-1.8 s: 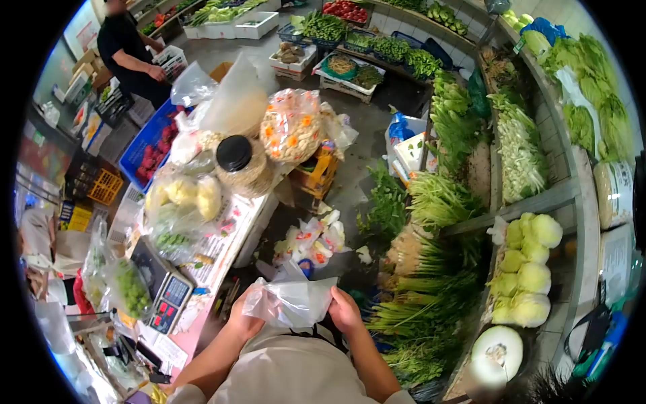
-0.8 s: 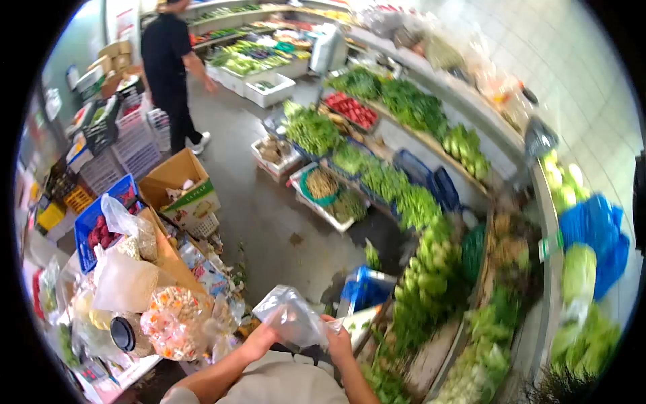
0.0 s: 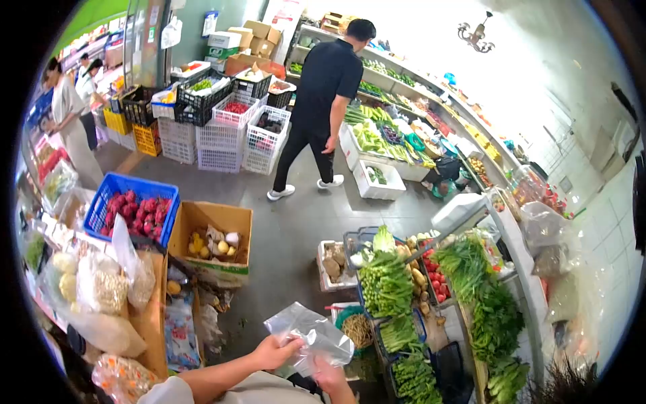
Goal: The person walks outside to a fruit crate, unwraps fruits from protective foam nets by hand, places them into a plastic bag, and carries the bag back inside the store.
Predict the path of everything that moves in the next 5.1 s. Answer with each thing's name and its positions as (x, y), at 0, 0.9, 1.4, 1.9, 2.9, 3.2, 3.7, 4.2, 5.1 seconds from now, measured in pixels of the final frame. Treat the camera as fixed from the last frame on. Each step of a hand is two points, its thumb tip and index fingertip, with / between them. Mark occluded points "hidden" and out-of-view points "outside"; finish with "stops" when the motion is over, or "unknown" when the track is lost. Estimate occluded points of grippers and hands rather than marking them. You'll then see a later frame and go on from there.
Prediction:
clear plastic bag: (309, 336) (282, 156) (238, 121) (187, 94) (107, 95) (99, 97) (81, 105) (55, 111) (50, 113)
left hand: (302, 340)/(304, 345) (258, 158)/(243, 161) (231, 118)/(232, 122) (185, 90)/(183, 92) (100, 98)/(100, 98) (95, 106)/(93, 110) (78, 109)/(78, 112) (58, 109)/(59, 107) (53, 113)/(53, 115)
right hand: (322, 360)/(315, 348) (286, 155)/(282, 154) (242, 124)/(248, 124) (193, 100)/(185, 98) (117, 92)/(115, 93) (106, 86)/(105, 87) (90, 95)/(92, 98) (67, 93)/(69, 92) (53, 107)/(51, 108)

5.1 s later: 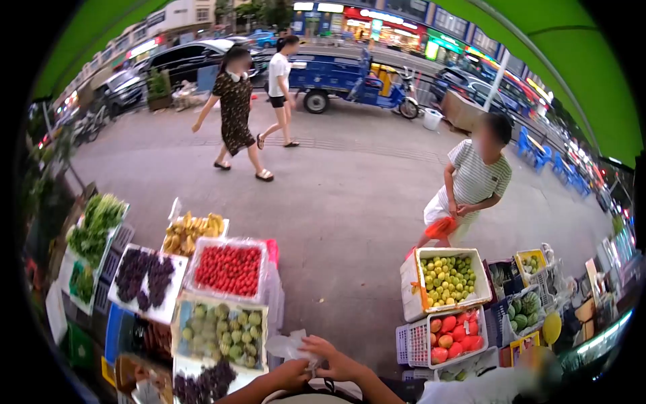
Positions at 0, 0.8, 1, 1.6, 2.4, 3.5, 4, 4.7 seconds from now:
clear plastic bag: (290, 348) (350, 172) (360, 163) (380, 143) (434, 143) hidden (469, 168) (510, 191)
left hand: (309, 375)/(308, 369) (350, 172)/(354, 170) (355, 155)/(359, 155) (374, 132)/(370, 131) (437, 133)/(438, 134) (452, 66)/(455, 70) (474, 153)/(471, 159) (511, 192)/(511, 194)
right hand: (317, 366)/(306, 345) (351, 177)/(350, 169) (367, 169)/(366, 166) (387, 150)/(386, 151) (433, 157)/(437, 159) (487, 175)/(489, 177) (481, 175)/(482, 178) (510, 190)/(513, 194)

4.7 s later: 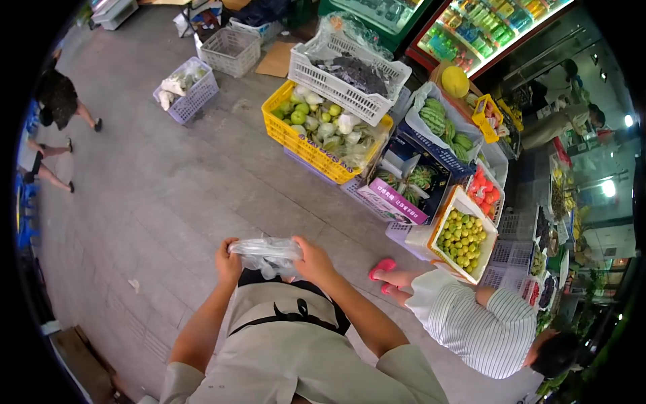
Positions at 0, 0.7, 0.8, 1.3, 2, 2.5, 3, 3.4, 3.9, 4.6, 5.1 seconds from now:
clear plastic bag: (266, 256) (269, 153) (277, 140) (310, 135) (309, 139) (314, 139) (318, 139) (318, 142) (309, 141) (314, 141) (320, 128)
guava wrapped in foam net and film: (346, 122) (346, 122) (345, 121) (320, 121) (314, 122) (308, 111) (311, 121) (311, 119) (303, 101) (313, 112) (313, 112)
green guava: hidden hidden hidden hidden hidden hidden hidden hidden hidden (349, 145) (314, 111)
white foam net: hidden hidden hidden hidden hidden hidden hidden hidden hidden (350, 146) (312, 110)
left hand: (237, 246)/(241, 243) (248, 134)/(248, 126) (258, 131)/(264, 121) (310, 130)/(307, 122) (318, 131)/(315, 128) (309, 124)/(316, 110) (320, 129)/(318, 128) (311, 129)/(308, 131) (305, 131)/(305, 128) (306, 123)/(304, 122) (319, 115)/(311, 110)
right hand: (299, 257)/(294, 240) (347, 125)/(355, 128) (344, 121)/(352, 125) (312, 117)/(317, 125) (344, 137)/(356, 136) (313, 120)/(313, 118) (340, 152)/(346, 145) (330, 149)/(341, 152) (303, 97)/(310, 102) (347, 134)/(354, 151) (325, 116)/(318, 120)

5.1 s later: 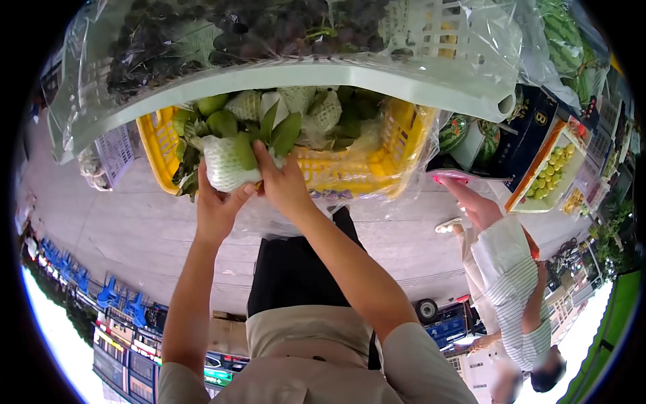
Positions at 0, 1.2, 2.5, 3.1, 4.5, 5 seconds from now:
clear plastic bag: (278, 217) (274, 238) (252, 243) (218, 256) (231, 209) (231, 209)
green guava: (231, 161) (254, 194) (200, 202) (187, 205) hidden hidden
white foam net: (224, 166) (250, 190) (256, 177) (227, 202) hidden hidden
left hand: (250, 183)/(224, 152) (268, 199)/(256, 176) (165, 206)/(206, 169) (144, 194)/(190, 177) (205, 128)/(193, 103) (207, 124)/(182, 104)
right hand: (262, 147)/(256, 153) (286, 187)/(284, 170) (275, 144)/(265, 142) (186, 244)/(182, 192) (200, 119)/(222, 86) (333, 99)/(353, 93)

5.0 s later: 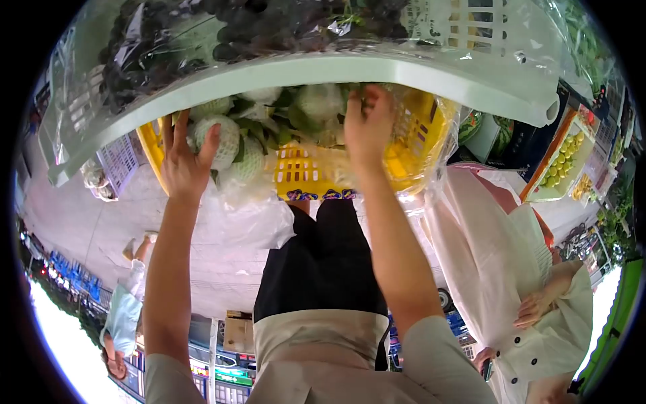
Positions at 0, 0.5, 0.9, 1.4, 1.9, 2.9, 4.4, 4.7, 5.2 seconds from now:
clear plastic bag: (247, 217) (266, 216) (275, 202) (297, 199) (293, 198) (341, 264) hidden (309, 255) (309, 255)
green guava: hidden hidden hidden hidden hidden (336, 158) (289, 217) (285, 202) (275, 203)
white foam net: hidden hidden hidden hidden hidden (330, 153) (308, 202) (309, 189) (286, 195)
left hand: (214, 128)/(185, 107) (233, 146)/(211, 116) (253, 118)/(241, 84) (257, 120)/(248, 90) (257, 128)/(250, 94) (330, 221)/(306, 184) (328, 267)/(270, 180) (321, 228)/(264, 168) (226, 204)/(277, 180)
right hand: (350, 94)/(369, 86) (297, 91)/(293, 105) (260, 77)/(249, 71) (371, 67)/(393, 49) (346, 51)/(359, 42) (366, 162)/(330, 153) (308, 247)/(307, 188) (317, 208)/(309, 180) (317, 194)/(306, 173)

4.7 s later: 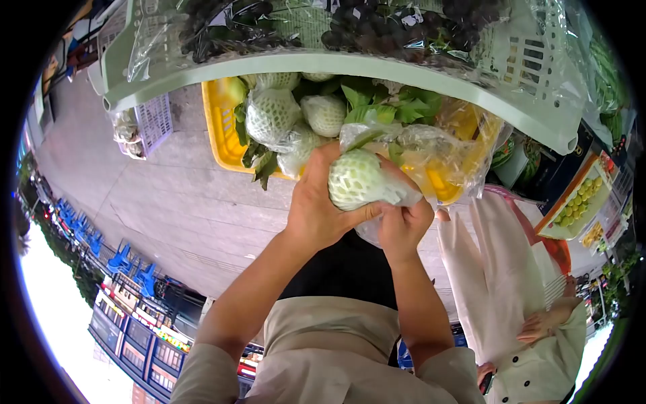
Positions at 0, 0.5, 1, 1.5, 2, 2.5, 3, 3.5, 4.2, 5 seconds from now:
clear plastic bag: (369, 230) (360, 235) (358, 225) (385, 216) (338, 210) (374, 219) (391, 249) (371, 226) (324, 197) (214, 151)
green guava: (357, 180) (340, 182) (329, 179) (339, 166) (442, 209) (500, 221) (548, 236) (551, 252) (321, 167) (246, 105)
white foam net: (360, 180) (335, 182) (357, 168) (320, 139) (288, 140) (437, 113) stops
left hand: (383, 209)/(345, 147) (296, 172)/(341, 163) (309, 187)/(333, 161) (348, 180)/(347, 159) (307, 169)/(293, 145) (318, 175)/(316, 166) (361, 246)/(350, 197) (333, 206)/(338, 185) (100, 230)/(131, 193) (161, 213)/(148, 197)
right hand: (384, 191)/(382, 165) (379, 181)/(374, 161) (392, 158)/(384, 146) (443, 182)/(445, 143) (475, 199)/(422, 195) (514, 220)/(499, 210) (535, 230)/(558, 241) (552, 263)/(551, 250) (294, 257)/(374, 126) (277, 119)/(276, 91)

